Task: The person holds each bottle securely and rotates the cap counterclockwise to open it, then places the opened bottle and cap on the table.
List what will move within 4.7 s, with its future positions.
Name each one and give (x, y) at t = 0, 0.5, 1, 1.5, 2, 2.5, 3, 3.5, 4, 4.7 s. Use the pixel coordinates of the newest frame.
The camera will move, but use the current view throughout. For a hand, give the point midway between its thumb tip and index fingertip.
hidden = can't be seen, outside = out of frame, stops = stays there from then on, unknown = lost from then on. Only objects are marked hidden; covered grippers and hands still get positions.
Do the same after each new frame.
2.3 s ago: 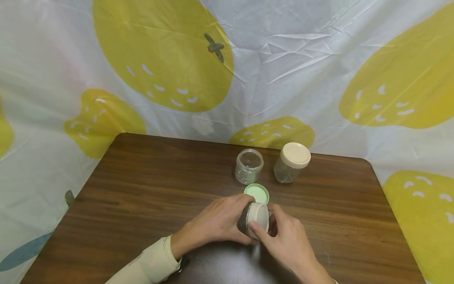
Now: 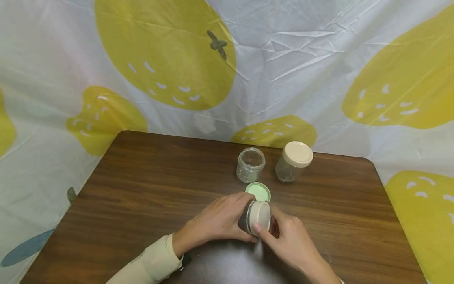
short clear jar: (245, 217) (245, 215) (245, 216) (244, 216) (245, 217) (245, 215) (244, 212) (241, 206) (234, 198) (223, 180)
small off-white lid: (260, 218) (259, 217) (260, 217) (259, 217) (261, 217) (260, 216) (260, 213) (260, 208) (261, 202) (252, 201)
left hand: (256, 217) (256, 214) (255, 214) (255, 215) (255, 215) (255, 214) (252, 210) (247, 204) (239, 196) (230, 179)
right hand: (259, 216) (260, 210) (260, 208) (262, 202) (263, 206) (259, 211) (257, 207) (258, 202) (260, 198) (251, 197)

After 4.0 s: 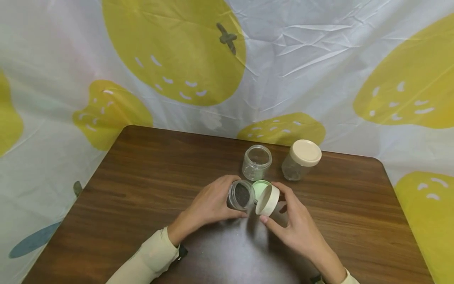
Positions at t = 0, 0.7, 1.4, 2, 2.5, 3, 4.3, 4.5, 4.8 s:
short clear jar: (240, 196) (229, 177) (225, 167) stops
small off-white lid: (267, 201) (258, 200) (242, 196) (232, 196) (230, 195) (228, 199) (226, 193) stops
left hand: (245, 195) (236, 177) (230, 166) stops
right hand: (266, 197) (257, 195) (243, 194) (233, 195) (234, 192) (233, 200) (234, 195) stops

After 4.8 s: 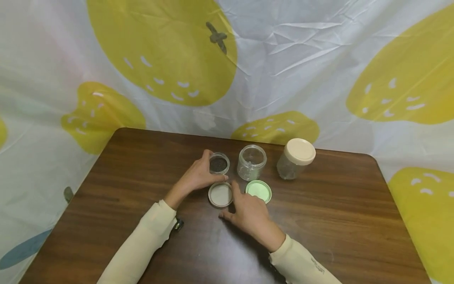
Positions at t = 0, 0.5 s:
right hand: (229, 194) (266, 184)

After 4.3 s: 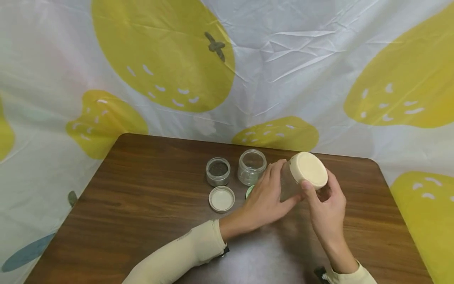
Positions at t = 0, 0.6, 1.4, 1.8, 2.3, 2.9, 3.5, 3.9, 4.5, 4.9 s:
tall ribbed clear jar: (293, 181) (262, 205) (256, 226) (254, 229) (255, 232) (254, 233) (253, 232) stops
large cream lid: (309, 170) (280, 194) (275, 217) (274, 225) stops
left hand: (293, 176) (268, 199) (260, 218) (259, 223) stops
right hand: (306, 170) (279, 193) (275, 214) (272, 214) (269, 216) (268, 218) (266, 217) (267, 220) (268, 221) (273, 214)

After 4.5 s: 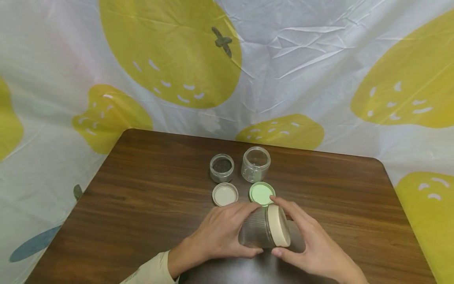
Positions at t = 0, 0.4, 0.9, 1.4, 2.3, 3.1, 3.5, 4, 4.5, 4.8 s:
tall ribbed clear jar: (255, 228) (256, 226) (254, 223) (254, 224) (254, 222) (259, 221) (258, 222) (264, 215) (268, 207) (271, 201)
large cream lid: (279, 226) (278, 225) (276, 222) (276, 222) (277, 221) (282, 221) (281, 221) (291, 219) (296, 219) (300, 219)
left hand: (261, 223) (261, 222) (259, 220) (258, 220) (259, 217) (263, 217) (263, 217) (264, 212) (266, 205) (270, 200)
right hand: (273, 218) (277, 212) (275, 218) (273, 218) (276, 204) (279, 213) (275, 213) (284, 211) (291, 212) (295, 213)

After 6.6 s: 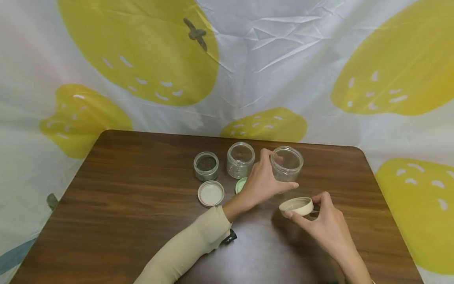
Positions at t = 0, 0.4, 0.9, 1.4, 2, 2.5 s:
large cream lid: (297, 207) (292, 202) (290, 202) (288, 202) (286, 199) (285, 196)
right hand: (299, 203) (294, 198) (290, 199) (290, 198) (289, 195) (288, 195)

